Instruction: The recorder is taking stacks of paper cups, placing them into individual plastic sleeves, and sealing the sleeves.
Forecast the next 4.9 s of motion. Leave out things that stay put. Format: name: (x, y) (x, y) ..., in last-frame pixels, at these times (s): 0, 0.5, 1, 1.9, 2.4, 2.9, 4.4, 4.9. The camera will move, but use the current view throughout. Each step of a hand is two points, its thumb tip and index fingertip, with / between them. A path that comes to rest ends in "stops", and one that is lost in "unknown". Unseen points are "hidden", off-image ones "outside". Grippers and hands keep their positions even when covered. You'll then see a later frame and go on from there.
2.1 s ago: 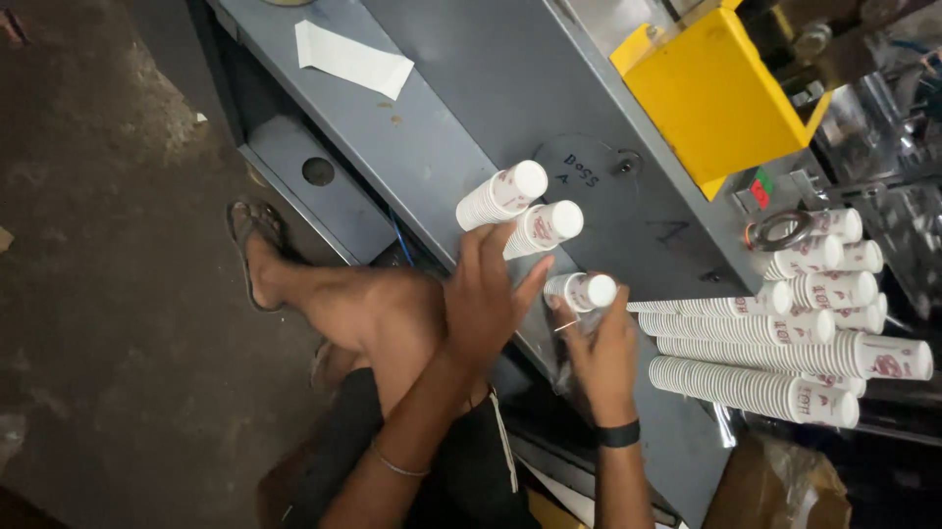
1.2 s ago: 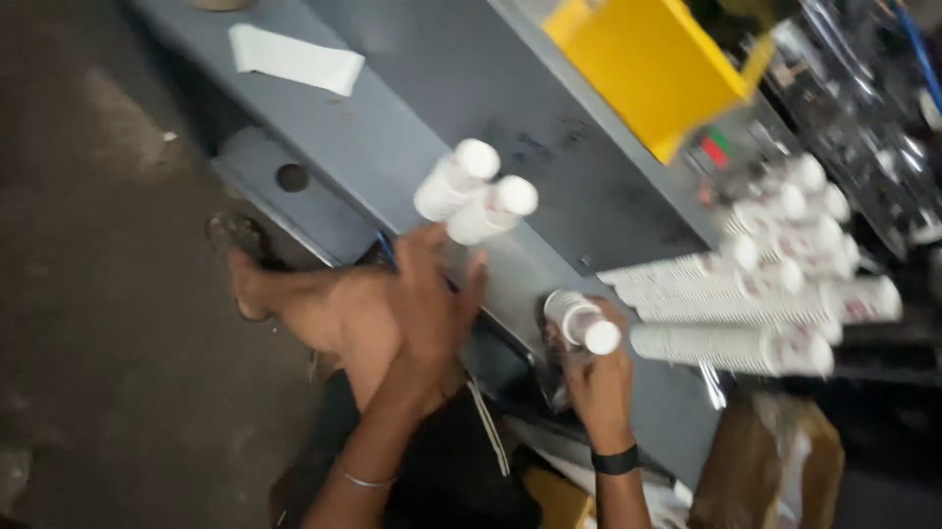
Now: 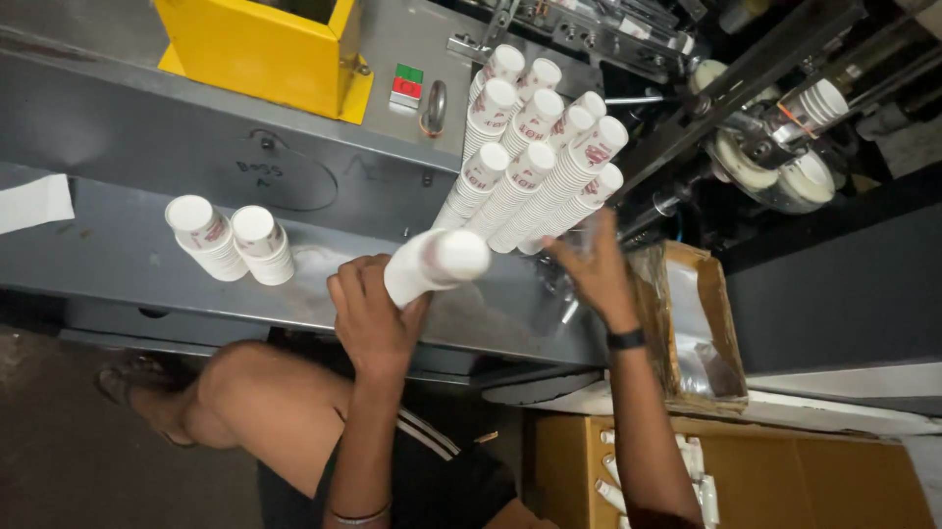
tall paper cup stack: (434, 264) (408, 253) (363, 240) (363, 255) hidden hidden hidden hidden
tall paper cup stack: (574, 207) (667, 205) (402, 134) (395, 211) (390, 202) (395, 249) (617, 145) hidden
tall paper cup stack: (567, 179) (567, 179) (567, 179) (567, 179) (567, 179) (567, 179) (567, 179) (563, 282)
clear plastic sleeve: (577, 279) (574, 303) (359, 313) (325, 322) (354, 327) (395, 340) (547, 247) (625, 218)
left hand: (425, 290)/(390, 259) (392, 301)/(322, 271) (330, 286)/(268, 279) (341, 295)/(269, 294) (344, 295)/(284, 283) (381, 309)/(326, 293) (480, 337)/(454, 327) (492, 345)/(440, 312)
right hand: (546, 241)/(578, 198) (591, 219)/(618, 194) (318, 229)/(313, 166) (295, 268)/(298, 193) (316, 281)/(313, 219) (359, 298)/(354, 257) (576, 144)/(611, 121) (562, 221)/(571, 215)

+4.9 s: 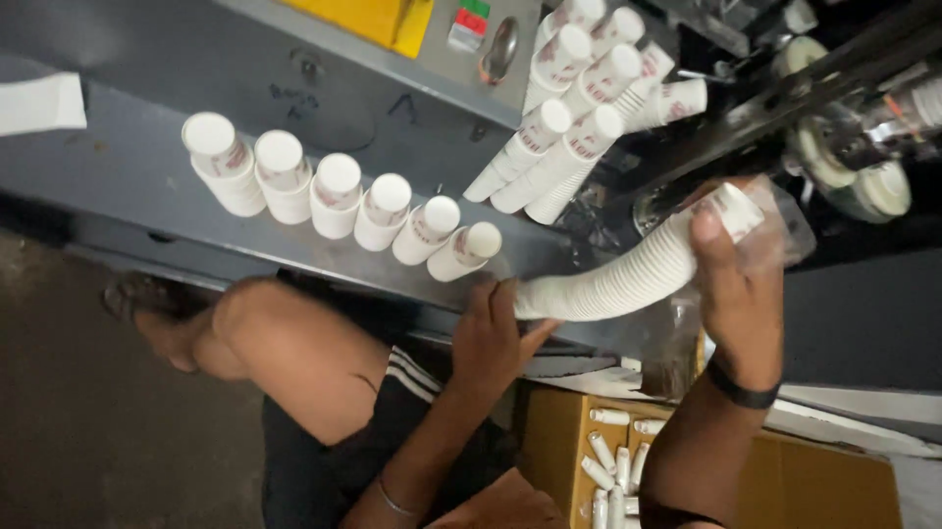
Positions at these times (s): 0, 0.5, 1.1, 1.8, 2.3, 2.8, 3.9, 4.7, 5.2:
tall paper cup stack: (640, 272) (606, 273) (588, 258) (589, 257) (591, 253) (586, 251) (638, 262) (654, 270) (572, 303)
tall paper cup stack: hidden hidden (613, 162) (651, 137) (630, 131) (624, 133) (632, 143) stops
tall paper cup stack: (662, 104) (662, 104) (662, 104) (668, 85) (682, 79) (676, 87) stops
clear plastic sleeve: (773, 228) (717, 298) hidden hidden hidden hidden (592, 341) (601, 334) (565, 355)
left hand: (556, 323)/(511, 280) (551, 306)/(519, 276) (558, 298)/(530, 266) (560, 293)/(535, 266) (556, 292)/(529, 264) (554, 290)/(527, 262) (544, 317)/(491, 281) (546, 313)/(509, 286) (536, 317)/(516, 284)
right hand: (695, 215)/(699, 209) (652, 252)/(647, 216) (588, 194)/(650, 135) (585, 193)/(627, 136) (574, 199)/(603, 160) (593, 199)/(642, 138) (574, 288)/(604, 231) (607, 292)/(641, 242) (548, 313)/(582, 266)

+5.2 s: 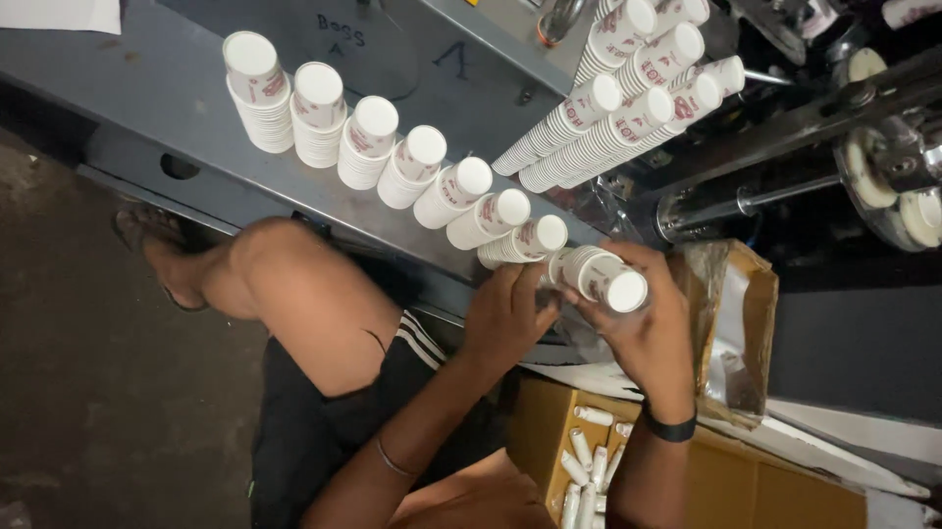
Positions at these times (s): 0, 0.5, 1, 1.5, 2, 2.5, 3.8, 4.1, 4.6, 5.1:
tall paper cup stack: (603, 279) (605, 213) (615, 234) stops
short paper cup stack: (561, 269) (590, 272) (590, 272) (590, 272) (590, 272) (581, 285) hidden hidden hidden hidden
short paper cup stack: (524, 242) (524, 242) (524, 242) (524, 242) (524, 242) (524, 242) (524, 242) (524, 242) (524, 242) (517, 280)
clear plastic sleeve: (586, 335) (558, 368) (532, 398) (414, 358) (488, 373) (565, 278) hidden hidden hidden hidden
clear plastic sleeve: hidden hidden hidden hidden hidden hidden (557, 396) (502, 379) (478, 400) (514, 290)
left hand: (555, 298)/(539, 261) (558, 303)/(542, 280) (523, 410)/(513, 414) (475, 436)/(451, 438) (485, 400)/(497, 401) (539, 332)/(565, 307) (532, 425)/(532, 416) (510, 429)/(492, 429) (481, 401)/(478, 415) (494, 324)/(518, 302)
right hand: (571, 292)/(613, 246) (599, 245)/(618, 217) (508, 434)/(533, 370) (479, 415)/(478, 414) (487, 413)/(477, 398) (601, 317)/(598, 290) (531, 446)/(545, 360) (507, 420)/(531, 402) (479, 412)/(483, 425) (547, 306)/(560, 273)

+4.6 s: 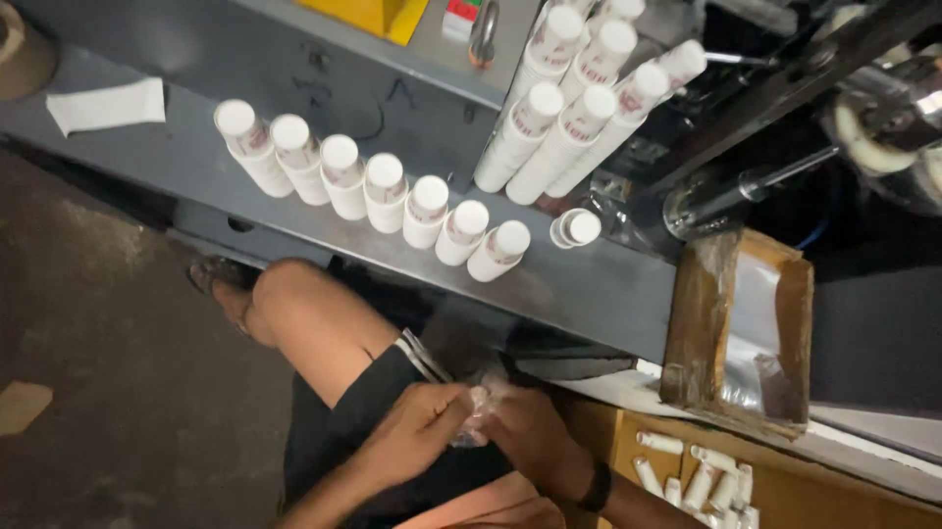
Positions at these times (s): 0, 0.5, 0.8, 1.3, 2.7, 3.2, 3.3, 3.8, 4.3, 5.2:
tall paper cup stack: (575, 229) (575, 229) (575, 229) (575, 229) (717, 132) hidden hidden hidden hidden hidden
tall paper cup stack: (611, 125) (611, 125) (611, 125) (611, 125) (631, 182) (566, 243) (561, 240) (576, 261) (626, 231) (721, 71)
short paper cup stack: (499, 250) (508, 288) (518, 418) (478, 455) hidden hidden hidden hidden hidden hidden
clear plastic sleeve: (474, 404) (496, 294) (524, 419) (478, 447) hidden hidden hidden hidden hidden hidden
left hand: (471, 402)/(472, 418) (479, 327)/(499, 304) (460, 420)/(445, 392) (490, 416)/(497, 397) (580, 320)/(549, 281) (530, 299)/(491, 265) (529, 299)/(490, 265) (549, 321)/(498, 284) (549, 310)/(506, 280) (549, 309)/(520, 288)
right hand: (479, 417)/(486, 432) (532, 307)/(540, 273) (429, 503)/(433, 485) (496, 451)/(502, 401) (659, 162)/(709, 117) (528, 279)/(540, 235) (512, 283)/(517, 253) (553, 300)/(564, 239) (594, 258)/(659, 210) (682, 79)/(742, 50)

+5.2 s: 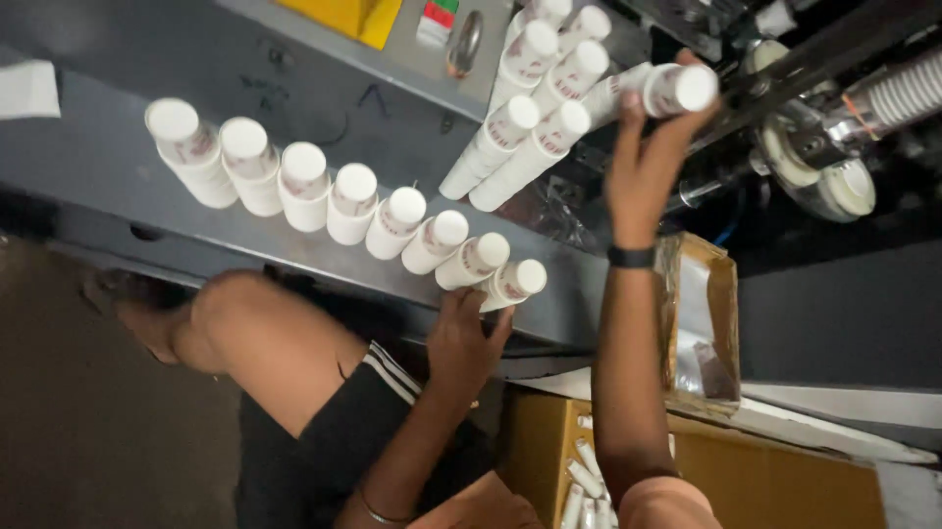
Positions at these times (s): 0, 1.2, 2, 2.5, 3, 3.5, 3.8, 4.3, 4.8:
tall paper cup stack: (611, 97) (611, 308) (627, 321) (618, 318) (610, 316) (594, 310) (683, 242) (528, 194) (528, 194)
short paper cup stack: hidden hidden hidden (585, 315) (568, 320) (565, 313) stops
left hand: (511, 311)/(483, 292) (551, 342)/(528, 301) (569, 355)/(551, 314) (559, 350)/(549, 310) (566, 347)/(552, 309) (561, 347)/(553, 315) (557, 343)/(543, 319) (513, 322)/(485, 292) (515, 326)/(484, 291)
right hand: (637, 93)/(688, 70) (561, 323)/(565, 292) (586, 332)/(613, 289) (563, 335)/(587, 290) (584, 332)/(618, 290) (577, 321)/(607, 285) (651, 250)/(714, 227) (587, 211)/(597, 184) (537, 301)/(543, 276)

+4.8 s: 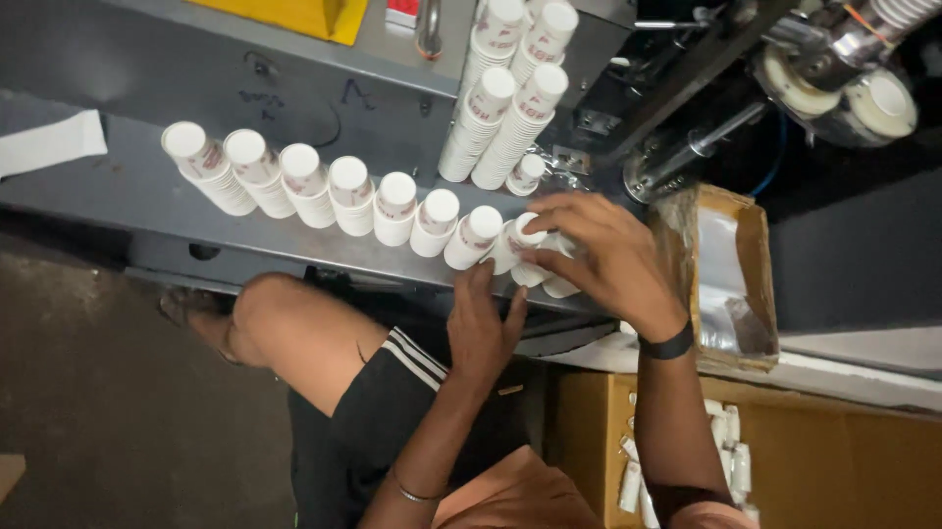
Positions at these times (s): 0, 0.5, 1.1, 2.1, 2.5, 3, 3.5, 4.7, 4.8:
short paper cup stack: (564, 282) (585, 269) (596, 271) (586, 259) stops
clear plastic sleeve: (567, 179) (567, 179) (567, 179) (567, 179) (564, 189) (585, 190) (732, 338) (549, 318) (581, 246)
left hand: (525, 293)/(489, 260) (578, 302)/(557, 258) (589, 290)/(561, 251) (584, 294)/(563, 262) (581, 296)/(563, 272) (576, 300)/(560, 274) (738, 337)/(741, 272) (600, 362)/(598, 344) (624, 319)/(647, 291)
right hand: (530, 258)/(533, 232) (578, 288)/(606, 255) (591, 291)/(622, 260) (619, 287)/(633, 237) (623, 197)/(627, 193) (645, 201)/(637, 179) (812, 350)/(804, 325) (637, 332)/(618, 305) (702, 278)/(697, 247)

